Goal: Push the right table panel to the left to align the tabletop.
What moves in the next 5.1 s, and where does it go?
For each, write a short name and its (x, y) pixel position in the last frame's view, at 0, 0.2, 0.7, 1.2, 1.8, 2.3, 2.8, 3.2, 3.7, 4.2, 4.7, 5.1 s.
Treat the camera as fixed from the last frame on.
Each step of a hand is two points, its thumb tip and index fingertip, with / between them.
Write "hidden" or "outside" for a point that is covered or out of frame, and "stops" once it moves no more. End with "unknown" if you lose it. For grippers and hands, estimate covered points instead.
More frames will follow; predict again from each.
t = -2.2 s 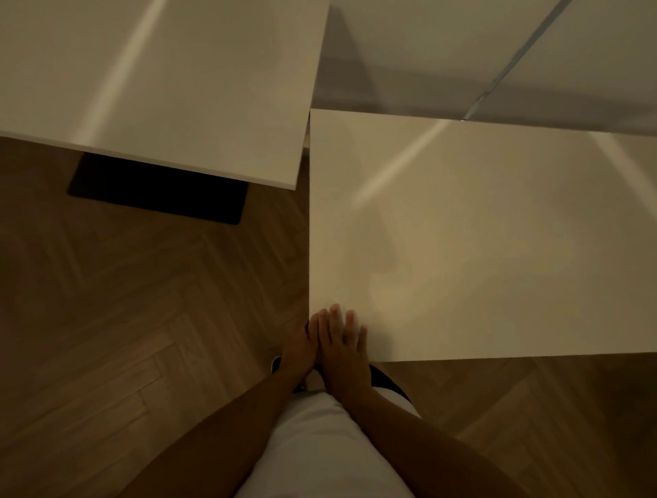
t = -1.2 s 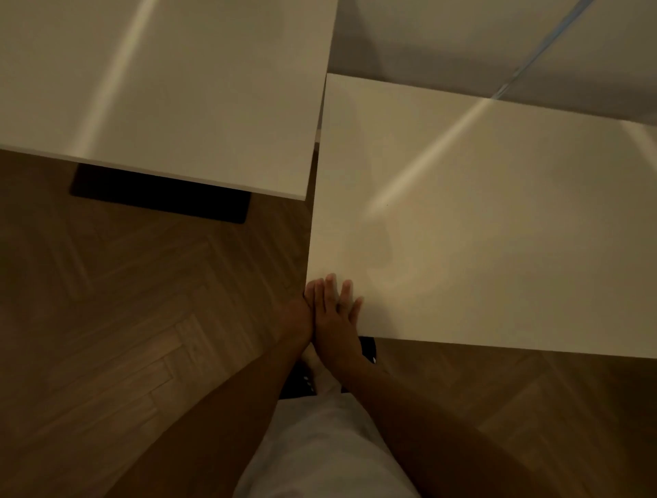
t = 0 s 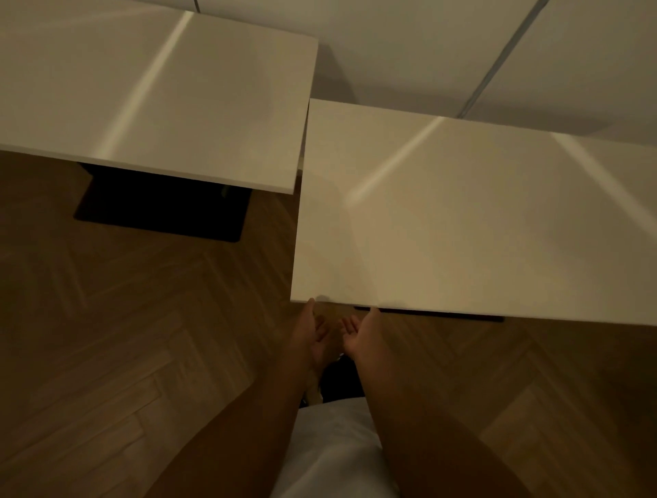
white rectangular table with black base: (488, 214) (488, 214) (489, 206) (479, 205) (473, 200) (471, 197) (470, 196) (473, 200) (468, 194) stops
left hand: (318, 297)/(328, 316) (320, 290)/(326, 302) (324, 283)/(325, 295) (321, 271)/(329, 289) (315, 260)/(327, 278) (311, 249)/(324, 268) (306, 247)/(319, 265) (305, 249)/(312, 270) (341, 263)/(348, 284) (438, 299)/(432, 303) (526, 304)/(524, 324) (567, 316)/(562, 281)
right hand: (365, 309)/(356, 317) (369, 304)/(358, 311) (373, 284)/(357, 293) (369, 276)/(359, 302) (366, 264)/(360, 296) (359, 252)/(354, 283) (357, 251)/(356, 286) (357, 252)/(350, 285) (371, 266)/(357, 288) (469, 319)/(438, 320) (584, 355)/(550, 354) (571, 310)/(599, 292)

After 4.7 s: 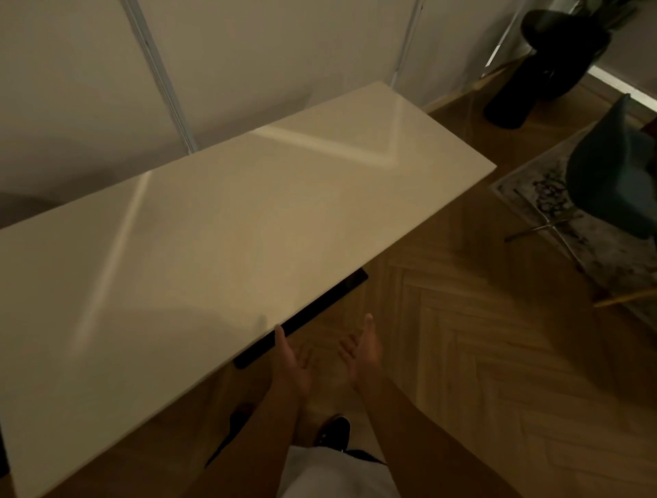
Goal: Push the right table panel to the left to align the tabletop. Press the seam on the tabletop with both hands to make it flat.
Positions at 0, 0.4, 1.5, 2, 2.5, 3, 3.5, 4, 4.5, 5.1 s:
white rectangular table with black base: (205, 246) (205, 246) (272, 211) (270, 214) (268, 210) (267, 208) (266, 211) (269, 211) (268, 210) (268, 197)
left hand: (285, 322)/(303, 334) (335, 292)/(315, 265) (368, 254)/(330, 253) (364, 257)/(331, 251) (364, 248)/(332, 240) (359, 240)/(336, 246) (356, 256)/(330, 229) (352, 252)/(328, 227) (349, 254)/(325, 226) (362, 245)/(324, 221)
right hand: (363, 316)/(353, 327) (336, 284)/(343, 254) (363, 261)/(361, 232) (364, 253)/(359, 239) (364, 243)/(359, 230) (366, 247)/(360, 228) (354, 252)/(339, 222) (350, 256)/(333, 222) (348, 251)/(331, 223) (382, 232)/(366, 198)

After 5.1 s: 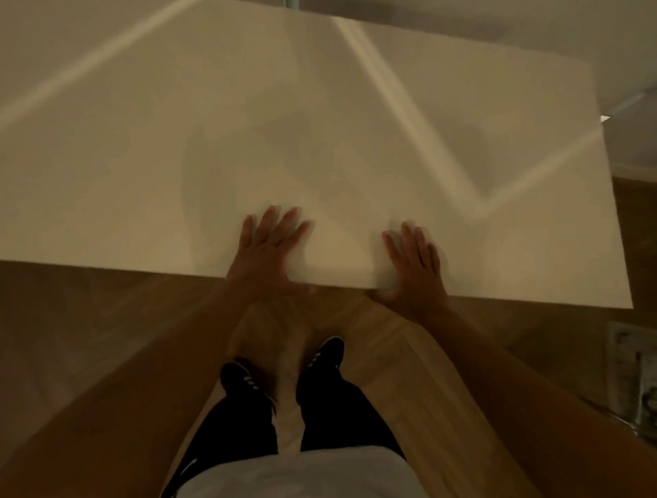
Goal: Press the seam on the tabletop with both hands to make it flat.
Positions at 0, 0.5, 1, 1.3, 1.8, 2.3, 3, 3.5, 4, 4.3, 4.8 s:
white rectangular table with black base: (293, 139) (305, 159) (320, 175) (342, 198) (345, 198) (352, 186) (258, 176) (200, 180) (178, 171) (176, 164) (172, 154)
left hand: (317, 289)/(306, 221) (343, 290)/(329, 230) (390, 295)/(389, 232) (397, 294)/(392, 231) (408, 282)/(401, 222) (415, 275)/(406, 215) (251, 270)/(241, 206) (148, 264)/(144, 201) (142, 256)/(138, 205) (133, 248)/(134, 196) (127, 234)/(127, 184)
right hand: (365, 293)/(389, 236) (380, 292)/(407, 230) (383, 289)/(410, 234) (404, 291)/(420, 237) (414, 280)/(427, 229) (418, 271)/(431, 223) (306, 268)/(329, 214) (147, 266)/(155, 207) (146, 257)/(153, 203) (136, 247)/(145, 192) (127, 235)/(140, 181)

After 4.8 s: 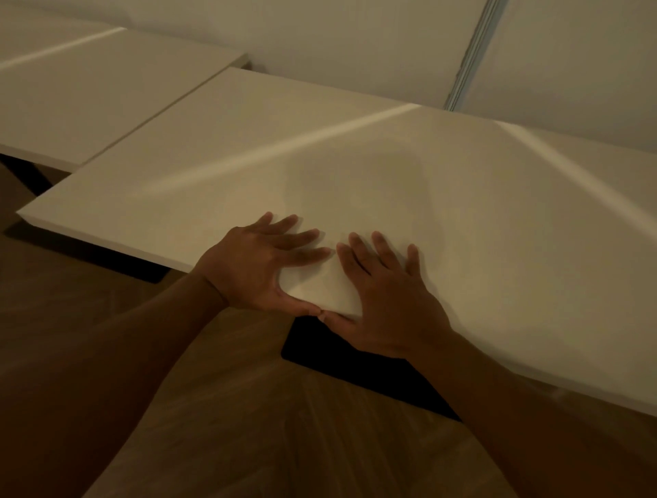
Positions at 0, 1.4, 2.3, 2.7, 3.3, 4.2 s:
white rectangular table with black base: (413, 214) (274, 179) (251, 171) (261, 170) (332, 177) (498, 224)
left hand: (316, 308)/(328, 246) (141, 207)/(154, 184) (143, 193)/(163, 172) (153, 190)/(169, 170) (263, 249)/(268, 200) (521, 366)/(514, 273)
right hand: (318, 309)/(342, 245) (128, 249)/(155, 182) (124, 230)/(143, 162) (130, 224)/(149, 158) (259, 259)/(269, 203) (508, 349)/(523, 280)

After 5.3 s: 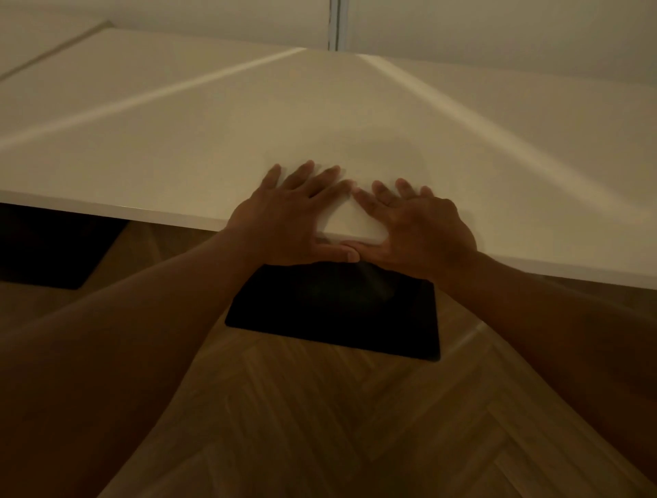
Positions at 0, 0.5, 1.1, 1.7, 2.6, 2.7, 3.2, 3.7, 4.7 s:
white rectangular table with black base: (328, 139) (333, 132) (368, 132) (396, 143) (390, 150) (390, 150) (420, 162) (420, 162) (535, 165)
left hand: (354, 253)/(349, 176) (364, 250)/(356, 175) (472, 289)/(454, 202) (580, 274)/(544, 199) (585, 255)/(551, 186) (590, 251)/(552, 185) (571, 233)/(550, 186) outside outside
right hand: (344, 241)/(358, 184) (355, 241)/(364, 185) (474, 274)/(470, 204) (572, 263)/(563, 199) (577, 235)/(568, 191) (579, 232)/(569, 191) (586, 220)/(577, 192) outside outside

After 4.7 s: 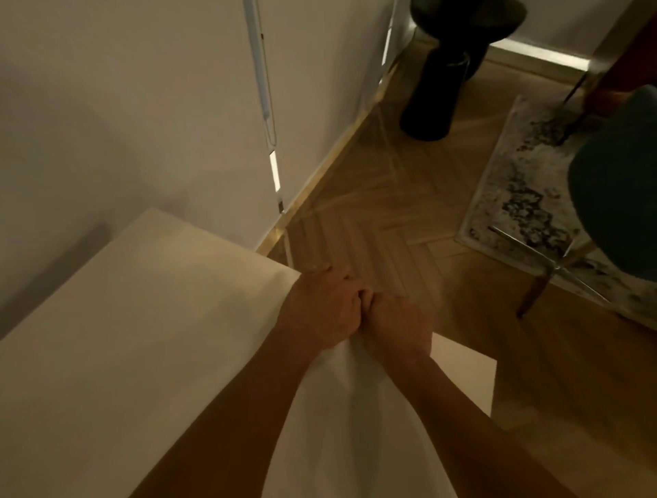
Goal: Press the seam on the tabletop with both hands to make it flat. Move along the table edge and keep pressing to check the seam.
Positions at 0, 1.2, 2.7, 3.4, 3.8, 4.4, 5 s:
white rectangular table with black base: (174, 395) (170, 373) (177, 372) (192, 365) (178, 375) (96, 432) (96, 432)
left hand: (356, 290)/(354, 296) (332, 283)/(324, 302) (353, 289)/(337, 293) (209, 246)/(210, 245) (210, 244)/(203, 247) (163, 273)/(162, 244) outside
right hand: (371, 299)/(372, 312) (350, 296)/(351, 320) (361, 303)/(359, 320) (214, 250)/(233, 261) (209, 254)/(231, 255) (173, 286)/(178, 250) outside

